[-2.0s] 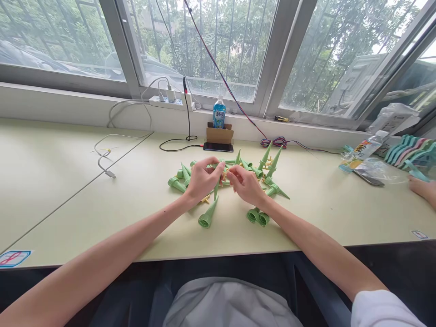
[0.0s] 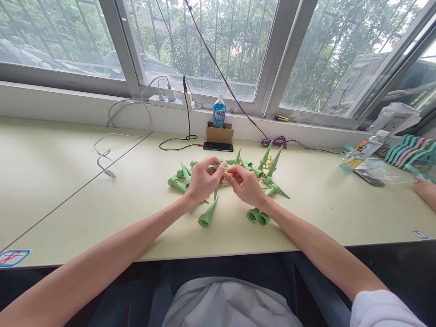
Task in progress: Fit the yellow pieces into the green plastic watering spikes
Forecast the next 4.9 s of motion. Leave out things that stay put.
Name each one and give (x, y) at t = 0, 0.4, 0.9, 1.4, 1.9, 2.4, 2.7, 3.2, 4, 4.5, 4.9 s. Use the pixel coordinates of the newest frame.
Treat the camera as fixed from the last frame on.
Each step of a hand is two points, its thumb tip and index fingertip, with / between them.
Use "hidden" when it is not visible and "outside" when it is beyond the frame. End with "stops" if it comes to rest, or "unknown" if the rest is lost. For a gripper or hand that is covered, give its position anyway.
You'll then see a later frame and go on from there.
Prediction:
left hand: (228, 165)/(224, 171) (229, 167)/(225, 175) (232, 173)/(230, 179) (232, 169)/(227, 176) (230, 169)/(226, 176) (228, 165)/(224, 173) (229, 166)/(224, 175) (230, 169)/(225, 177) (231, 173)/(227, 180) stops
right hand: (226, 175)/(227, 178) (227, 174)/(232, 188) (227, 176)/(233, 192) (225, 178)/(227, 188) (226, 177)/(228, 189) (224, 179)/(224, 180) (225, 176)/(227, 184) (225, 179)/(228, 189) (225, 183)/(228, 194) (224, 184)/(227, 194) (224, 187)/(232, 195)

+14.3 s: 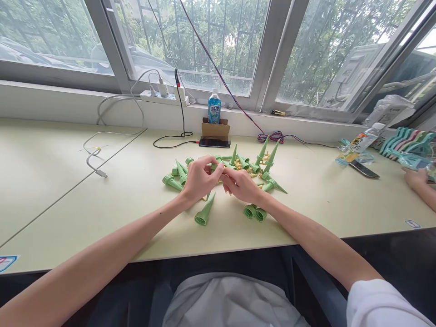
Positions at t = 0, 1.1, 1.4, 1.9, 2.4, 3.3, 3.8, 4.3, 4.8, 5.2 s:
green plastic watering spike: (212, 175) (214, 175) (215, 180) (220, 180) stops
right hand: (222, 175)/(222, 184) (224, 172)/(225, 183) (221, 172)/(227, 175) (227, 166)/(233, 183) (226, 168)/(229, 173) (228, 165)/(227, 170) (225, 168)/(226, 169) (224, 168)/(225, 169) (224, 169)/(225, 172) (226, 168)/(228, 172)

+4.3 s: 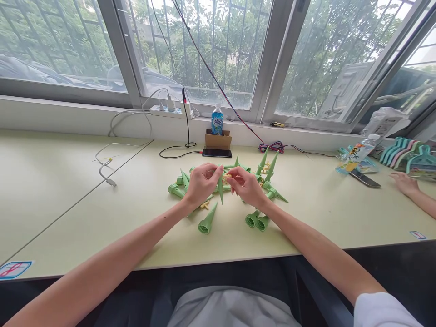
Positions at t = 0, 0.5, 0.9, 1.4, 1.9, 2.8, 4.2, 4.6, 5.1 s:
green plastic watering spike: (221, 184) (221, 185) (223, 186) (223, 186) (228, 184) (229, 187) (224, 182) (233, 176) (279, 160)
small yellow plastic valve: (228, 177) (227, 178) (229, 178) (232, 178) (234, 179) (237, 182) hidden hidden hidden
left hand: (225, 168)/(223, 177) (226, 170)/(221, 178) (230, 175)/(224, 178) (229, 178)/(226, 178) (235, 182)/(231, 178) (238, 187)/(231, 181) (225, 169)/(221, 174) (228, 170)/(226, 176) (235, 189)/(228, 197)
right hand: (227, 177)/(228, 178) (227, 178)/(228, 181) (229, 177)/(231, 181) (231, 176)/(238, 187) (236, 173)/(242, 185) (240, 179)/(244, 191) (231, 186)/(228, 175) (238, 180)/(232, 178) (291, 154)/(280, 159)

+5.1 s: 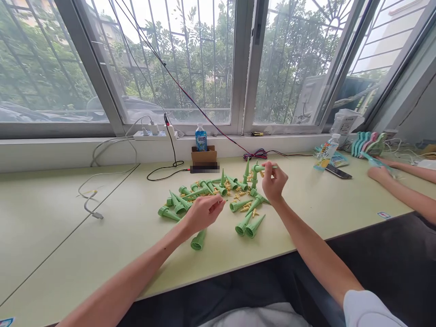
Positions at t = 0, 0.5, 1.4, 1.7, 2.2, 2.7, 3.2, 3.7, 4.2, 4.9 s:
green plastic watering spike: (261, 169) (244, 177) (244, 178) (244, 177) (244, 178) stops
small yellow plastic valve: hidden hidden hidden hidden hidden hidden (221, 191) (234, 183) (233, 188) (232, 191)
left hand: (224, 202)/(219, 211) (228, 207)/(221, 218) (230, 210)/(220, 220) (230, 211)/(219, 219) (230, 211)/(220, 221) (230, 211)/(220, 220) (217, 197)/(217, 198) (213, 205)/(213, 207) (218, 197)/(216, 199) (221, 200)/(216, 204)
right hand: (269, 163)/(262, 168) (240, 176)/(238, 177) (242, 176)/(239, 180) (242, 174)/(239, 180) (242, 174)/(238, 175) (241, 173)/(239, 167) (227, 194)/(225, 193) (236, 183)/(234, 187) (238, 192)/(232, 190) (237, 198)/(231, 193)

